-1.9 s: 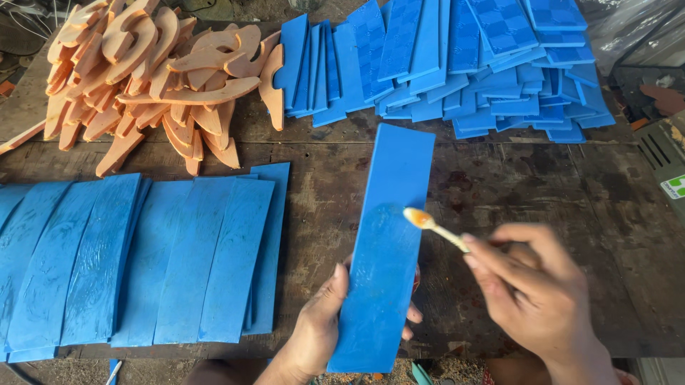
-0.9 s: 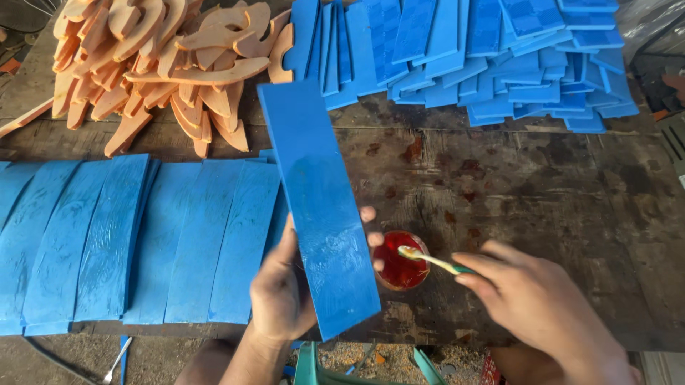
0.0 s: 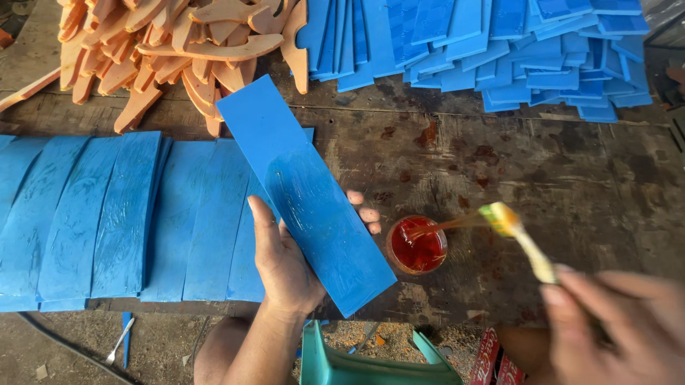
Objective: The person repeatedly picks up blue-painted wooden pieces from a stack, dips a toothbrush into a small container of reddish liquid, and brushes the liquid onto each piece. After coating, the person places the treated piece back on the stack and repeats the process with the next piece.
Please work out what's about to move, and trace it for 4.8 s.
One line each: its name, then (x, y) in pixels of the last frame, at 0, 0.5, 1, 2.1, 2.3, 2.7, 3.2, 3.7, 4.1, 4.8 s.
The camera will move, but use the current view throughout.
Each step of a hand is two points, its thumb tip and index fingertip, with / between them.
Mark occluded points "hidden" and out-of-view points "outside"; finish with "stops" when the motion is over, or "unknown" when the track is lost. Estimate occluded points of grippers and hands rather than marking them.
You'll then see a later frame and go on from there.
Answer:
green and white toothbrush: (535, 257) (432, 278) (424, 303) (433, 252) (478, 192) (463, 244) (454, 260) (449, 272) (463, 255) (460, 232)
blue rectangular strip: (306, 198) (308, 194) (293, 196) (410, 256) (424, 267) (423, 259) (411, 255) (408, 253) (401, 250) (429, 264)
left hand: (247, 201)/(340, 189) (250, 196)/(343, 186) (225, 198)/(318, 175) (363, 231)/(403, 201) (380, 249)/(416, 213) (371, 246)/(433, 234) (352, 233)/(412, 218) (335, 233)/(401, 209) (328, 230)/(395, 202) (372, 263)/(423, 221)
right hand: (527, 291)/(538, 266) (450, 300)/(451, 290) (445, 310)/(442, 323) (464, 258)/(451, 246) (496, 218)/(489, 200) (490, 260)/(480, 241) (486, 274)/(469, 256) (483, 281)/(469, 267) (493, 278)/(476, 261) (485, 257)/(474, 240)

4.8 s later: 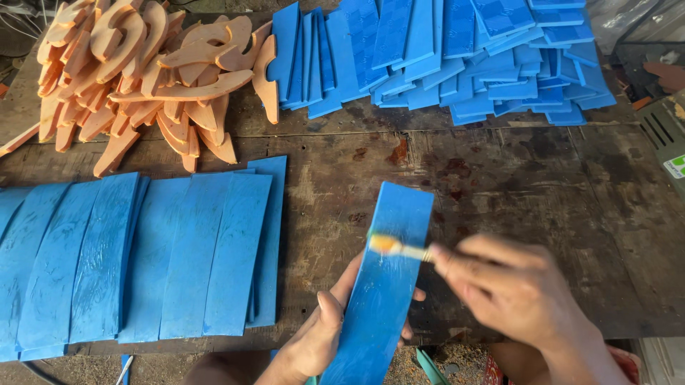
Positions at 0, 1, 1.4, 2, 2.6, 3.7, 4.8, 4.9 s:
green and white toothbrush: (415, 252) (464, 224) (458, 217) (437, 237) (479, 211) (441, 277) (532, 185) (530, 186)
blue rectangular strip: (382, 289) (388, 290) (388, 294) (384, 291) (374, 289) (366, 279) (453, 280) (454, 267)
left hand: (314, 295)/(381, 244) (358, 282)/(406, 268) (367, 290)/(401, 267) (355, 280)/(401, 264) (346, 274)/(399, 260) (323, 263)/(398, 281) (375, 307)/(401, 281) (408, 352)/(394, 278)
right hand: (441, 276)/(428, 260) (485, 243)/(485, 222) (485, 246)/(476, 219) (461, 263)/(458, 232) (486, 248)/(488, 218) (472, 286)/(459, 263) (499, 276)/(460, 209) (496, 272)/(464, 206)

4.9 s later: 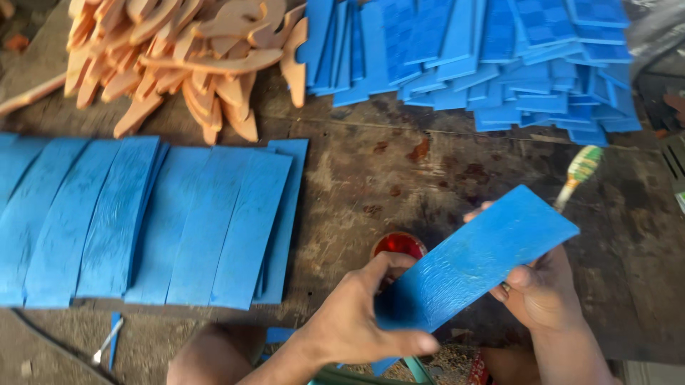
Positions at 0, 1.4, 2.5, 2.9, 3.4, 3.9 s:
green and white toothbrush: (565, 195) (534, 220) (586, 254) (571, 245) (462, 249) (424, 262)
blue rectangular strip: (471, 267) (170, 208) (164, 217) stops
blue rectangular strip: (318, 35) (318, 35) (324, 27) (328, 22) (289, 119) (341, 180)
left hand: (426, 342)/(412, 271) (195, 232)/(157, 213) (334, 63)/(302, 56) (322, 44)/(310, 39) (309, 213)/(334, 183) (329, 238)/(320, 224)
right hand: (522, 275)/(490, 209) (505, 246)/(499, 204) (550, 277)/(543, 236) (543, 269)/(540, 236) (477, 275)/(479, 254) (441, 281)/(441, 266)

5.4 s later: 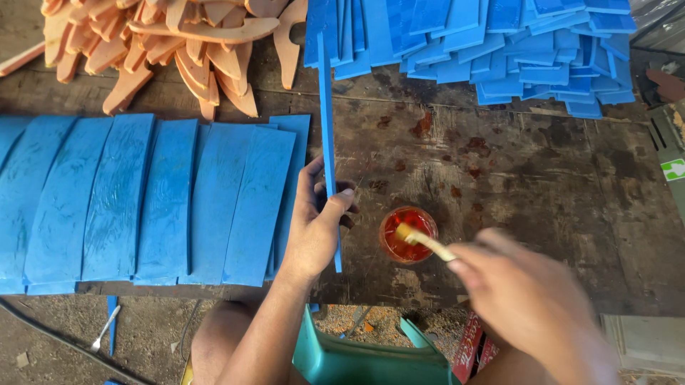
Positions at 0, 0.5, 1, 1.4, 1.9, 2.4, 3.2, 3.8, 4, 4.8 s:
green and white toothbrush: (437, 248) (419, 273) (423, 275) (578, 216) (414, 212) (423, 234) (439, 243) (486, 184) (454, 224) (483, 188)
blue rectangular strip: (329, 150) (328, 155) (328, 154) (305, 155) (413, 186) (435, 195) (441, 189) (480, 202) (473, 199) (459, 237)
left hand: (346, 194)/(329, 161) (348, 192)/(331, 161) (347, 191)/(331, 161) (328, 204)/(312, 150) (313, 192)/(387, 179) (330, 212)/(390, 190) (324, 221)/(394, 193) (358, 239)/(422, 211) (360, 233)/(415, 209) (349, 240)/(406, 203)
right hand: (471, 280)/(464, 271) (434, 296)/(432, 277) (438, 297)/(430, 295) (606, 237)/(559, 232) (440, 231)/(431, 214) (452, 243)/(440, 233) (466, 255)/(452, 244) (506, 211)/(504, 191) (478, 241)/(471, 223) (503, 210)/(501, 192)

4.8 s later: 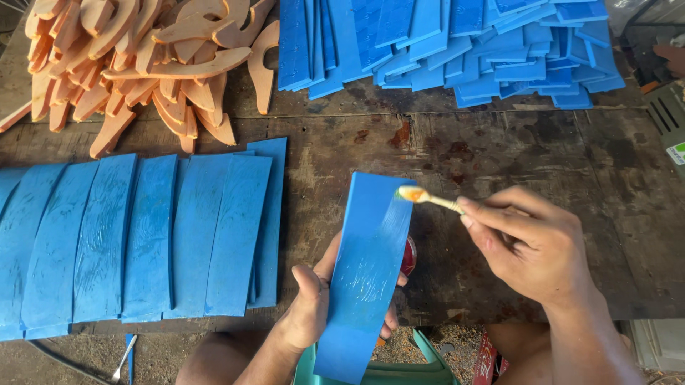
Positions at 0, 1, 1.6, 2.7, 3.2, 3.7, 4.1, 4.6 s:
green and white toothbrush: (445, 203) (424, 227) (395, 261) (428, 209) (458, 196) (423, 273) (431, 258) (396, 269)
blue rectangular strip: (367, 278) (376, 277) (372, 276) (385, 275) (376, 276) (363, 273) stops
left hand: (291, 275)/(369, 224) (309, 290)/(391, 244) (330, 302)/(391, 245) (352, 304)/(382, 227) (310, 280)/(388, 242) (279, 262)/(367, 224) (270, 255)/(363, 227) (284, 254)/(367, 219)
right hand: (468, 224)/(462, 206) (447, 253)/(435, 236) (430, 274)/(412, 256) (444, 246)/(435, 212) (470, 234)/(469, 205) (455, 286)/(434, 266) (458, 278)/(442, 261) (434, 278)/(406, 267)

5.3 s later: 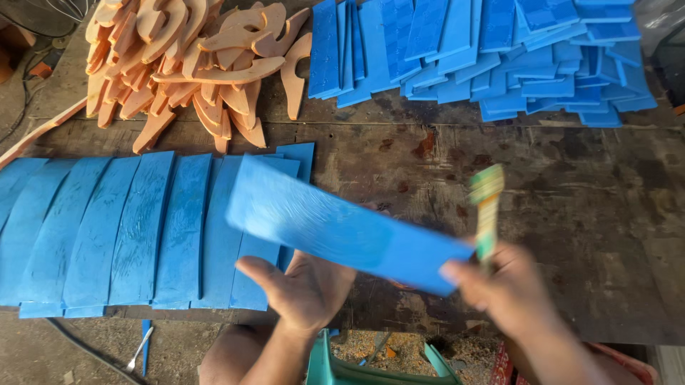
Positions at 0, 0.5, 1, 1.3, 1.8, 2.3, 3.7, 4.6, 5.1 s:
green and white toothbrush: (487, 219) (619, 215) (507, 195) (445, 249) (419, 259) (422, 286) (438, 215) (472, 215) (461, 267)
blue rectangular strip: (345, 230) (494, 320) (420, 296) (317, 228) (323, 233) (321, 233) (391, 280) (395, 281) (390, 275)
left hand: (236, 263)/(345, 207) (399, 280)/(407, 239) (409, 270)/(441, 273) (283, 213)/(321, 193) (295, 220)/(325, 204) (294, 218)/(324, 204) (327, 248)/(390, 219) (326, 254)/(403, 236) (323, 251)/(396, 226)
right hand: (453, 274)/(452, 261) (568, 251)/(557, 237) (476, 226)/(477, 196) (468, 269)/(464, 248) (449, 288)/(439, 275) (437, 319)/(437, 301) (458, 239)/(449, 221) (493, 237)/(489, 218) (488, 278)/(478, 258)

